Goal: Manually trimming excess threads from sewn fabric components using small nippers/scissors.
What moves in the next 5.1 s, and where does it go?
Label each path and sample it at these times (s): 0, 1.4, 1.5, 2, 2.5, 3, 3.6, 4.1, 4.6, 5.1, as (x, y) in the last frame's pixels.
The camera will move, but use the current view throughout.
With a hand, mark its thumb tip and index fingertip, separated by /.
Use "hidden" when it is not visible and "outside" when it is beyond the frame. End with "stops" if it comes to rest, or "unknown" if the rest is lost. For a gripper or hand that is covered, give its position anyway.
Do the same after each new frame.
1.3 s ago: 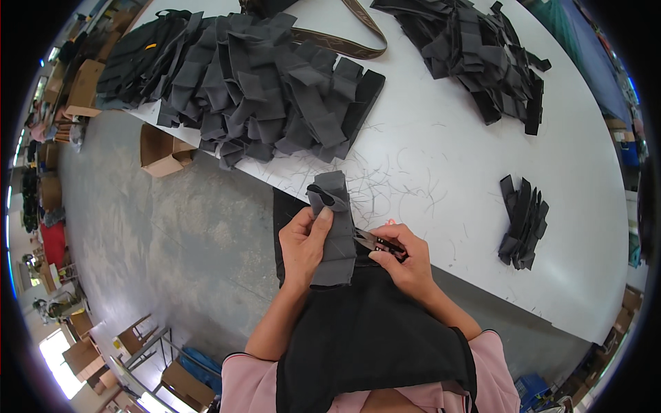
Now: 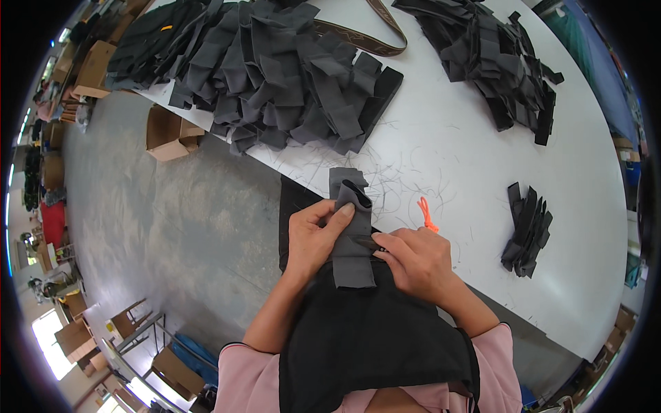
black thread nippers with orange loop: (380, 248) (378, 251) (379, 250) (377, 252) (383, 254) (387, 254) (401, 248) (411, 226) (525, 234) (512, 219)
dark gray sewn fabric strip: (352, 229) (361, 239) (361, 238) (362, 241) (364, 239) (362, 238) (353, 230) (364, 202) (353, 95) (353, 95)
dark gray sewn fabric strip: hidden hidden hidden hidden hidden hidden hidden hidden (530, 210) (511, 203)
left hand: (348, 206)/(349, 214) (362, 220)/(357, 218) (360, 220)/(357, 217) (363, 221)/(357, 221) (365, 219)/(360, 218) (361, 217)/(356, 216) (343, 212)/(345, 204) (359, 227)/(360, 216) (302, 120)/(324, 103) (340, 119)/(360, 102)
right hand: (382, 251)/(382, 239) (386, 257)/(382, 243) (383, 258)/(382, 243) (387, 258)/(382, 250) (387, 261)/(386, 246) (389, 259)/(389, 245) (394, 257)/(395, 240) (395, 241)/(400, 220) (523, 238)/(527, 232) (500, 220)/(516, 218)

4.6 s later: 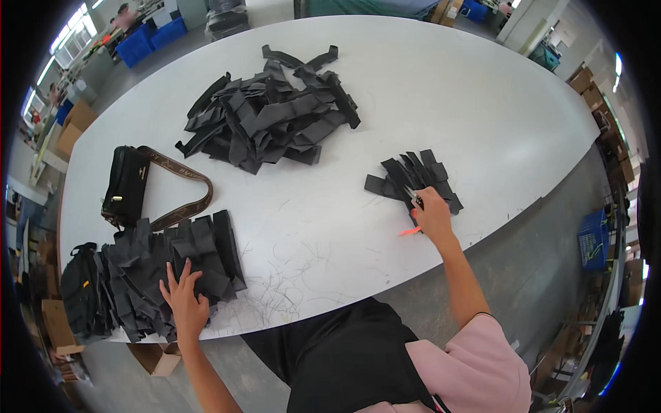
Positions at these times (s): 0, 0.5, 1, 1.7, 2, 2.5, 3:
black thread nippers with orange loop: (414, 198) (399, 197) (352, 225) (295, 258) (292, 270) (275, 315) (271, 313)
dark gray sewn fabric strip: (399, 180) (386, 188) (331, 225) (280, 270) (277, 286) (269, 321) (270, 322)
left hand: (198, 302)/(199, 282) (208, 290)/(206, 271) (328, 278)/(295, 238) (271, 285)/(265, 266) (261, 292)/(268, 294) (239, 310)/(265, 318) (241, 311)/(267, 319)
right hand: (416, 202)/(415, 195) (392, 209)/(402, 192) (335, 243)/(333, 210) (297, 263)/(285, 250) (293, 285)/(281, 279) (282, 320)/(265, 303) (281, 315)/(264, 310)

